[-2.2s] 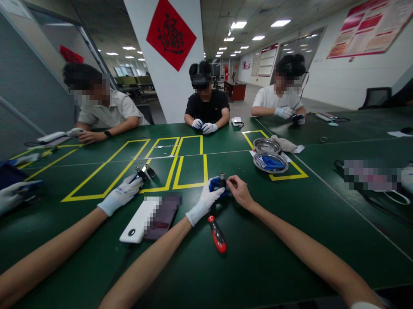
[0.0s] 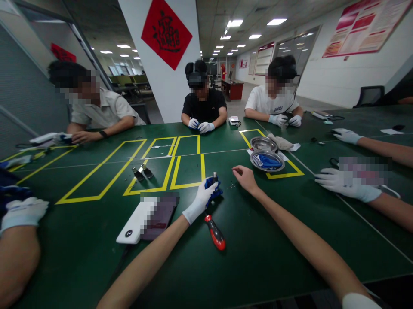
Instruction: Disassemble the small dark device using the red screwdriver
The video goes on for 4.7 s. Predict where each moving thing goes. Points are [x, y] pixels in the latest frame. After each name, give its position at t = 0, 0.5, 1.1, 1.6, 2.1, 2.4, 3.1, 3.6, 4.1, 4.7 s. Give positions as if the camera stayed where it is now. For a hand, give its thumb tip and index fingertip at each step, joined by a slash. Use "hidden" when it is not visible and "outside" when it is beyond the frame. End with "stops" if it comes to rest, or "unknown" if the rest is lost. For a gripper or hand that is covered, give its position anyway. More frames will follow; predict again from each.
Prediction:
left hand: [217, 183]/[216, 178] [215, 181]/[217, 177] [219, 183]/[219, 179] [219, 184]/[219, 178] [219, 184]/[218, 178] [217, 183]/[214, 175] [216, 182]/[215, 177] [220, 187]/[217, 177] [220, 187]/[217, 177] [223, 191]/[221, 180]
right hand: [233, 172]/[231, 171] [235, 173]/[234, 175] [221, 179]/[220, 181] [223, 180]/[221, 181] [221, 185]/[220, 185] [237, 167]/[236, 166] [237, 167]/[237, 167] [223, 183]/[219, 180] [228, 177]/[224, 174] [229, 183]/[226, 179]

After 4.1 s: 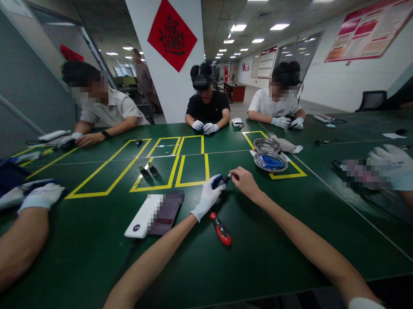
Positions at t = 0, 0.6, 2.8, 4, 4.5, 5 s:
small dark device with metal tip: [225, 179] [227, 181] hidden [125, 183] stops
small dark device with metal tip: hidden hidden [308, 181] [218, 199] [215, 187] [216, 186]
right hand: [233, 176]/[229, 173] [234, 182]/[231, 178] [299, 177]/[307, 168] [236, 206]/[233, 194] [246, 173]/[244, 172] [244, 170]/[243, 170]

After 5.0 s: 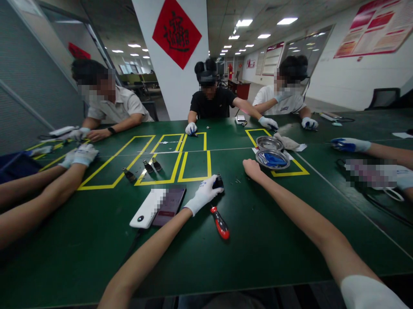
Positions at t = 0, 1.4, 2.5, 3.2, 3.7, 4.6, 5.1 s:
small dark device with metal tip: [218, 182] [223, 175] [222, 174] [219, 175] [222, 176] stops
left hand: [222, 189]/[222, 181] [225, 180]/[225, 176] [225, 179]/[223, 173] [225, 178]/[223, 174] [229, 182]/[226, 175] [227, 180]/[225, 174] [226, 180]/[224, 175]
right hand: [246, 167]/[245, 167] [228, 176]/[226, 176] [228, 178]/[224, 178] [249, 166]/[247, 163] [245, 167]/[244, 168] [231, 171]/[230, 172] [228, 175]/[227, 176]

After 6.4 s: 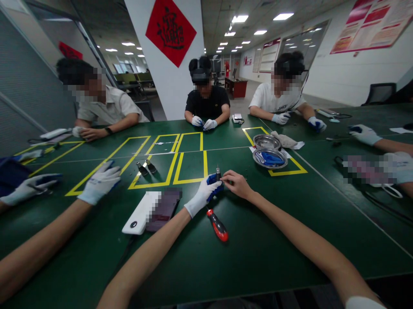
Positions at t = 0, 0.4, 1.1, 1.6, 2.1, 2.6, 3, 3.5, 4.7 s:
right hand: [225, 181]/[221, 180] [248, 167]/[247, 166] [248, 169]/[248, 170] [226, 174]/[225, 174] [225, 176]/[223, 177] stops

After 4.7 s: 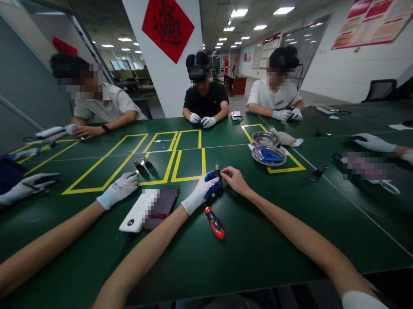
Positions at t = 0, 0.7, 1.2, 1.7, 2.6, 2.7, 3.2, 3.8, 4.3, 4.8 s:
small dark device with metal tip: [217, 173] [217, 173] [214, 174] [199, 178] [209, 180] [209, 181] [210, 181] [213, 187] stops
red and black screwdriver: [214, 221] [214, 221] [214, 221] [238, 190] [248, 178] [247, 177] [248, 177] [249, 177] stops
left hand: [219, 178]/[219, 174] [219, 177]/[218, 172] [218, 178]/[217, 173] [206, 181]/[202, 173] [211, 186]/[210, 175] [211, 186]/[210, 175] [210, 187]/[209, 175] [213, 192]/[215, 182] stops
right hand: [222, 174]/[220, 174] [223, 177]/[219, 174] [224, 194]/[214, 188] [233, 199]/[236, 188] [244, 183]/[252, 173] [244, 184]/[253, 171] [250, 178]/[253, 172] [251, 178]/[255, 172] stops

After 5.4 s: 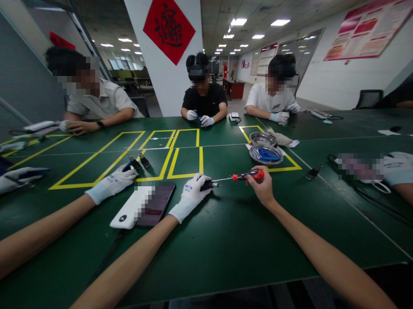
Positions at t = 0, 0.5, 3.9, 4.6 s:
small dark device with metal tip: [209, 185] [209, 184] [131, 160] [154, 166]
red and black screwdriver: [246, 176] [246, 176] [243, 173] [233, 180]
left hand: [209, 189]/[211, 180] [210, 189]/[211, 180] [132, 158]/[132, 157] [157, 167]/[157, 163]
right hand: [248, 176]/[253, 171] [248, 175]/[252, 172] [247, 172]/[250, 170] [234, 184]/[239, 178]

